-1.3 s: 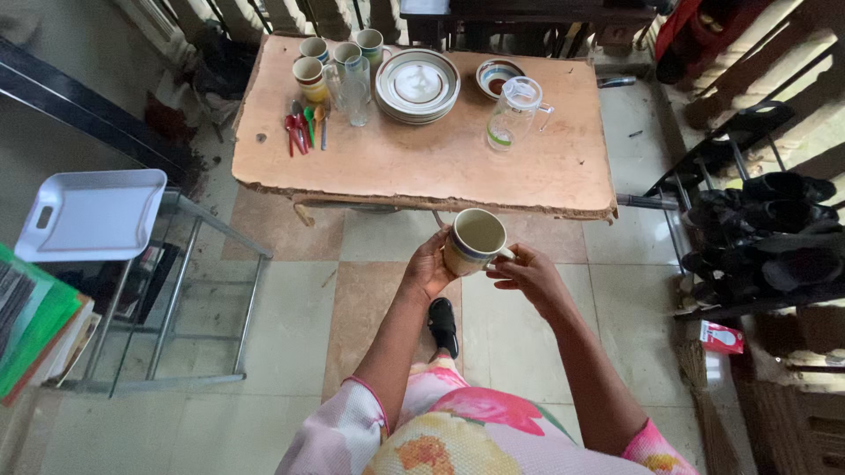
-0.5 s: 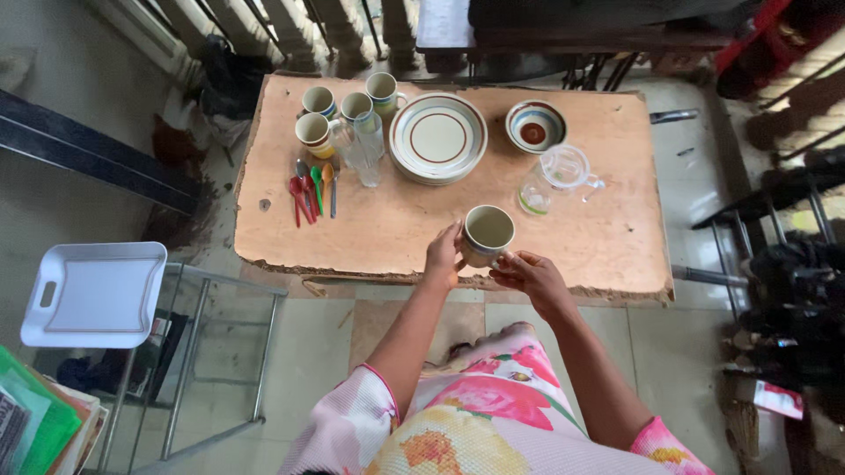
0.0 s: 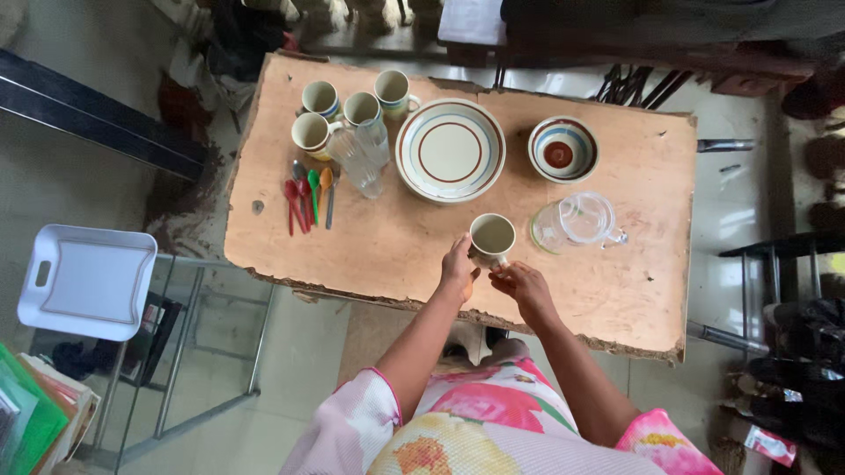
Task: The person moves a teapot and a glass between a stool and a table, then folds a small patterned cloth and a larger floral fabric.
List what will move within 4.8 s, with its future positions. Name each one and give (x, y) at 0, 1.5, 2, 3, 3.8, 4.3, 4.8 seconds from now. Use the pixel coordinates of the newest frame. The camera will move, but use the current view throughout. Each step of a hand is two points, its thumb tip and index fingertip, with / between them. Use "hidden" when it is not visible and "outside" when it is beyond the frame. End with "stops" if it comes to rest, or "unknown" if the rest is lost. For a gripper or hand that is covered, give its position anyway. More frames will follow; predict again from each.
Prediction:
striped ceramic mug: (490, 240) (512, 185) (507, 195) stops
left hand: (465, 235)/(473, 234) (490, 189)/(490, 191) (484, 194)/(484, 197) (452, 251)/(465, 245) (519, 318)/(539, 317) (619, 427)/(643, 429) outside
right hand: (508, 267)/(500, 272) (500, 227)/(504, 219) (488, 232)/(489, 228) (473, 278)/(469, 252) (551, 357)/(551, 329) outside/(658, 451) outside

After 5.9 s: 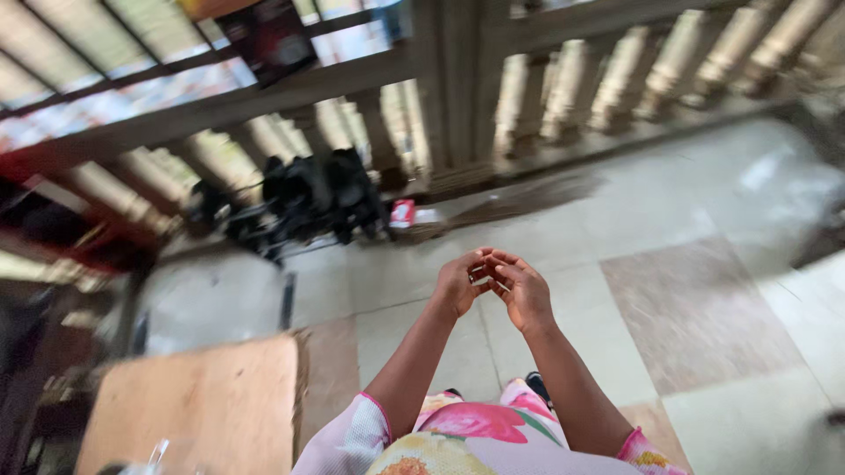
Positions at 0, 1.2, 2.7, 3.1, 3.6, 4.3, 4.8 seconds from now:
left hand: (476, 253)/(490, 250) outside outside outside outside outside outside
right hand: (503, 265)/(495, 254) outside outside outside outside outside outside

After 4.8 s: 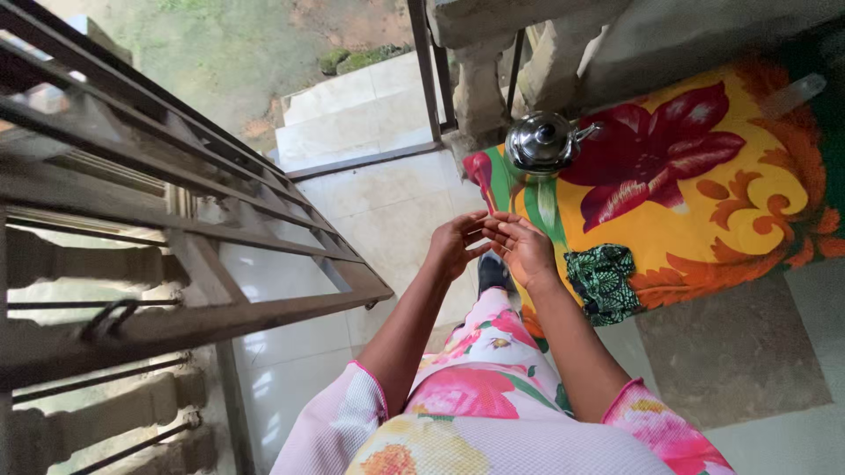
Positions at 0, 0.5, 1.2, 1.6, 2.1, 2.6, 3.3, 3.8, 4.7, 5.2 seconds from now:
steel teapot with black handle: (541, 145) (541, 145) (541, 145) (540, 148) (542, 144) (544, 145) (536, 205) (567, 298) outside outside
left hand: (470, 216)/(484, 213) (494, 167)/(504, 171) (521, 145)/(526, 160) (524, 135)/(531, 156) (514, 137)/(517, 157) (514, 133)/(515, 148) (544, 178)/(550, 189) (589, 268)/(596, 281) outside outside
right hand: (506, 224)/(499, 215) (522, 179)/(515, 173) (548, 186)/(552, 185) (548, 179)/(547, 181) (540, 175)/(552, 166) (552, 145)/(555, 140) (556, 189)/(558, 176) (584, 285)/(593, 266) outside outside

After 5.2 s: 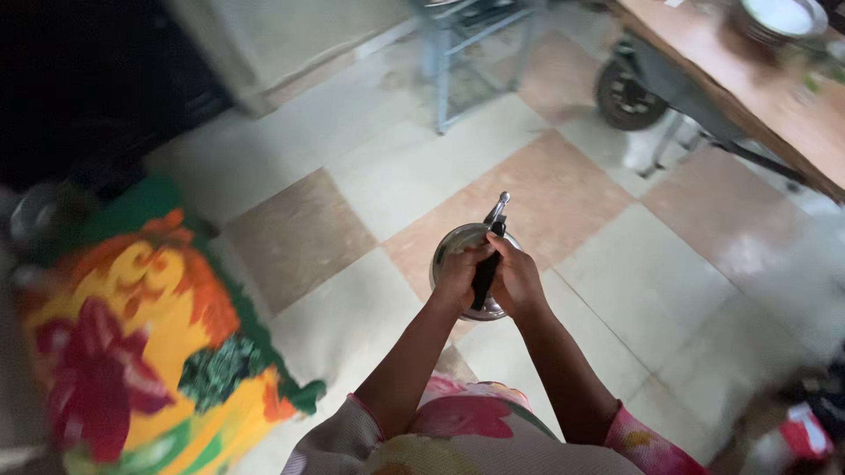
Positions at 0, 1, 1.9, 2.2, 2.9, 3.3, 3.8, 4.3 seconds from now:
steel teapot with black handle: (478, 269) (593, 125) (722, 29) (757, 22) outside outside outside outside
left hand: (489, 245)/(496, 240) (602, 152)/(605, 144) (706, 68)/(709, 59) (736, 57)/(739, 51) (777, 13)/(780, 14) (759, 1)/outside outside outside
right hand: (495, 235)/(481, 238) (615, 120)/(601, 122) (723, 33)/(712, 37) (754, 26)/(745, 28) outside outside outside outside

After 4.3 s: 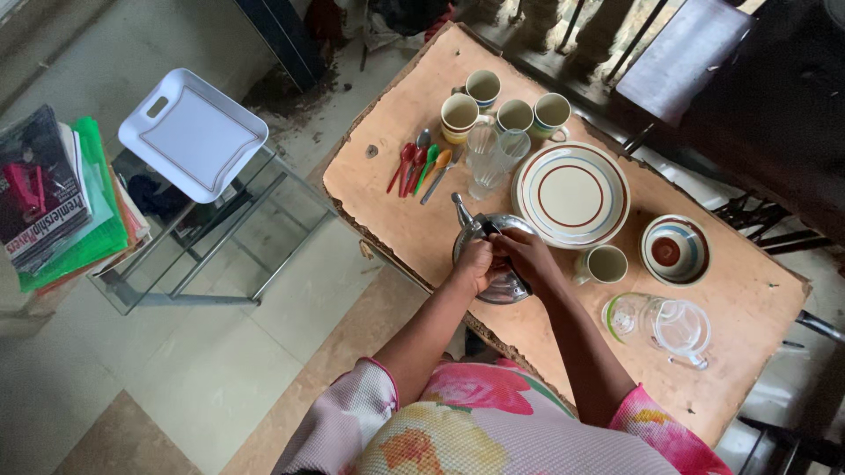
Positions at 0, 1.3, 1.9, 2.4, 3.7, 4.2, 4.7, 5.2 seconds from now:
steel teapot with black handle: (498, 257) (506, 247) (508, 250) (509, 253) (462, 339) hidden hidden hidden
left hand: (500, 240)/(504, 243) (501, 239)/(506, 234) (500, 252)/(500, 246) (479, 267)/(479, 262) (281, 418)/(286, 398) outside outside outside
right hand: (497, 236)/(491, 237) (500, 232)/(495, 233) (502, 239)/(500, 238) (487, 265)/(485, 260) (299, 414)/(291, 412) outside outside outside

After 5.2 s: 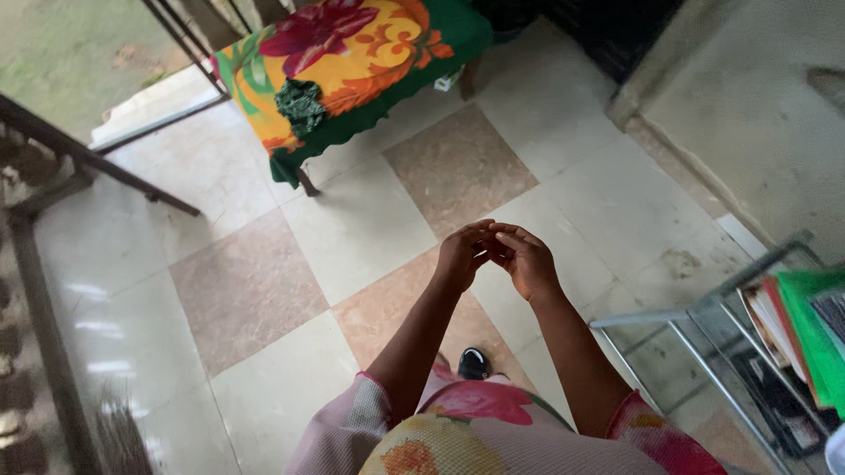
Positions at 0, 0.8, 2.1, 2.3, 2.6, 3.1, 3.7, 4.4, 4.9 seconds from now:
left hand: (481, 232)/(492, 222) (419, 99)/(429, 92) outside outside outside outside outside outside outside
right hand: (503, 234)/(495, 228) (434, 92)/(429, 90) outside outside outside outside outside outside outside

